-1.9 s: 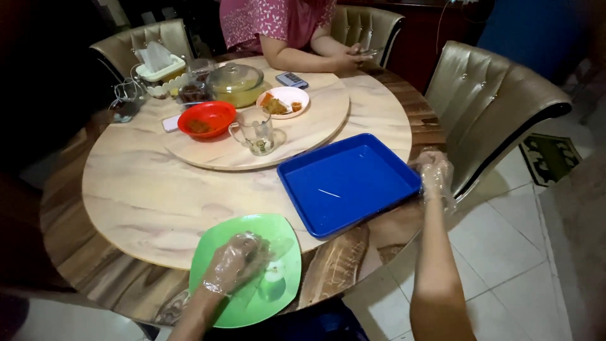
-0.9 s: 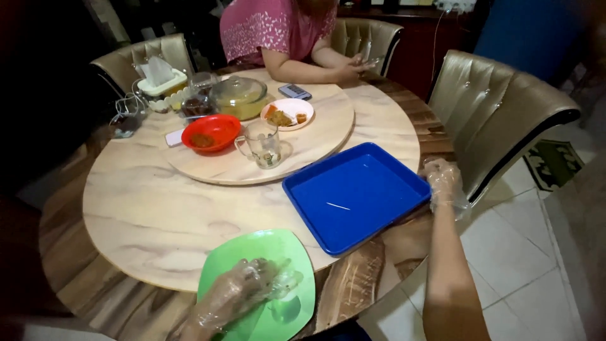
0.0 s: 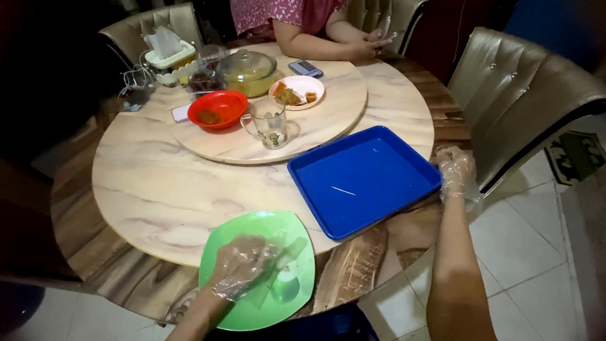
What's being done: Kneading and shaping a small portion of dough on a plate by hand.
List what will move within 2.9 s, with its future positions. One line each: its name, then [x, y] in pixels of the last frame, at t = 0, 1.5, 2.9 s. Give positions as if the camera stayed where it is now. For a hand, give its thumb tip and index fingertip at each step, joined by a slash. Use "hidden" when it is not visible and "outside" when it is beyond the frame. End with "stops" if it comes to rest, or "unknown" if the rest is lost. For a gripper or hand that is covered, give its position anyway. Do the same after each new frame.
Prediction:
left hand: [278, 242]/[267, 254] [276, 249]/[268, 237] [270, 263]/[265, 268]

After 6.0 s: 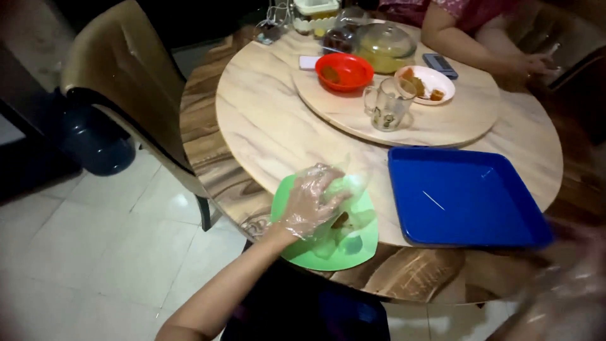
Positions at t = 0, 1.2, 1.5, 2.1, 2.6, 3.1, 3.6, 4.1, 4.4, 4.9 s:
brown dough portion: [339, 220] [322, 212] [322, 212] [336, 213] [335, 217] [338, 214] [341, 220] [337, 222] hidden hidden
left hand: [349, 196]/[343, 177] [288, 189]/[297, 170] [321, 201]/[304, 156] [336, 197]/[352, 214] [335, 211]/[336, 224] [342, 227]/[329, 183] [336, 231]/[346, 217] [338, 229]/[344, 219] [353, 228]/[336, 232] [351, 207]/[335, 217]
right hand: [551, 229]/[579, 234] [284, 254]/[279, 253] [279, 270]/[274, 270] [332, 224]/[333, 203] [346, 215]/[335, 208] [349, 229]/[341, 221] [389, 237]/[384, 222] [394, 236]/[389, 224] [358, 254]/[353, 239] [353, 267]/[341, 253]

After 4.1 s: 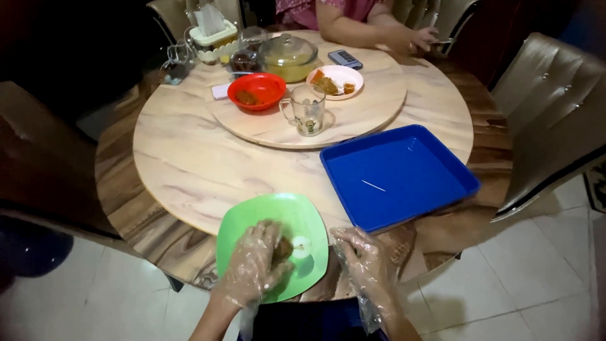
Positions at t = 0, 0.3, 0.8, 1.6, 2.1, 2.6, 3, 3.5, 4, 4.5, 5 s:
brown dough portion: [281, 249] hidden hidden hidden hidden [289, 224] [283, 222] hidden hidden hidden [288, 220]
left hand: [284, 256]/[287, 244] [302, 247]/[288, 257] [294, 227]/[283, 242] [295, 261]/[295, 247] [288, 229]/[269, 245] [292, 236]/[291, 210] [295, 238]/[287, 220] [304, 241]/[287, 246] [299, 253]/[301, 236] [308, 231]/[293, 242] [294, 230]/[287, 225]
right hand: [340, 242]/[332, 232] [310, 275]/[300, 262] [313, 287]/[297, 278] [303, 288]/[297, 269] [307, 290]/[295, 275] stops

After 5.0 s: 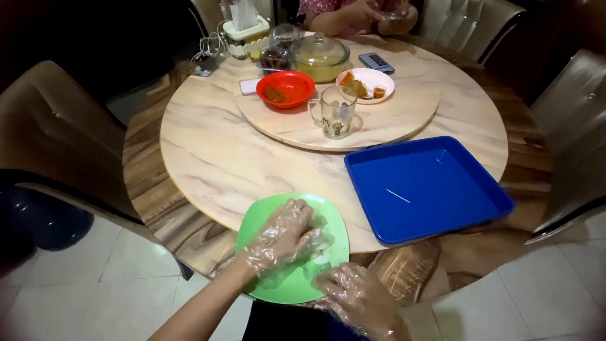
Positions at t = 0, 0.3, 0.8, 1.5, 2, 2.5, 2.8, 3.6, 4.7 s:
brown dough portion: [311, 222] hidden hidden hidden hidden hidden [310, 243] hidden hidden
left hand: [316, 233]/[309, 227] [319, 255]/[321, 241] [326, 238]/[317, 247] [318, 233]/[304, 233] [322, 247]/[315, 248] [323, 238]/[302, 253] [322, 266]/[326, 236] [324, 239]/[306, 247] [308, 226]/[320, 226]

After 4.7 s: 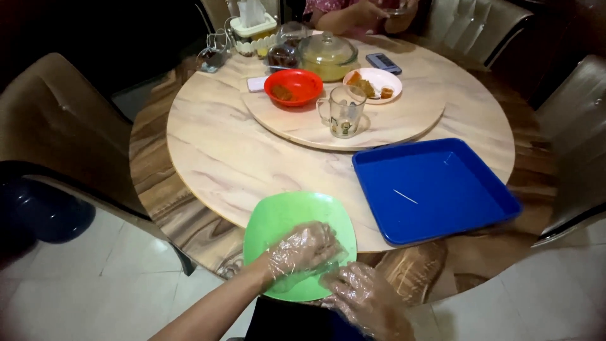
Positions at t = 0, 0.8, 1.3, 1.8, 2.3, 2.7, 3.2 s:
left hand: [316, 226]/[328, 226] [325, 258]/[323, 238] [329, 253]/[319, 255] [331, 251]/[313, 261] [328, 265]/[324, 249] [317, 261]/[321, 242] [332, 259]/[330, 253]

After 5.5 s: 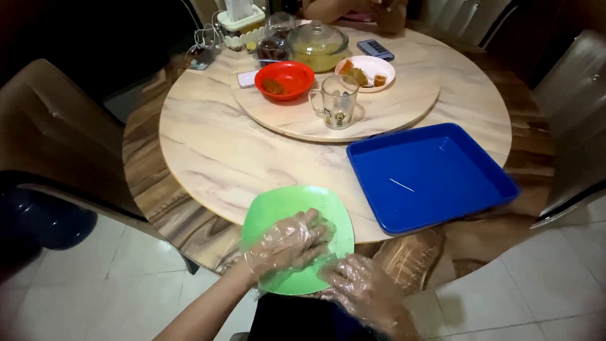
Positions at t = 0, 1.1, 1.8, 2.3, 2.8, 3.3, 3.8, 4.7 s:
left hand: [326, 249]/[326, 235] [325, 243]/[318, 223] [311, 237]/[323, 233] [317, 229]/[336, 241] [302, 241]/[326, 241] [325, 244]/[318, 230] [326, 238]/[307, 243] [324, 241]/[312, 232]

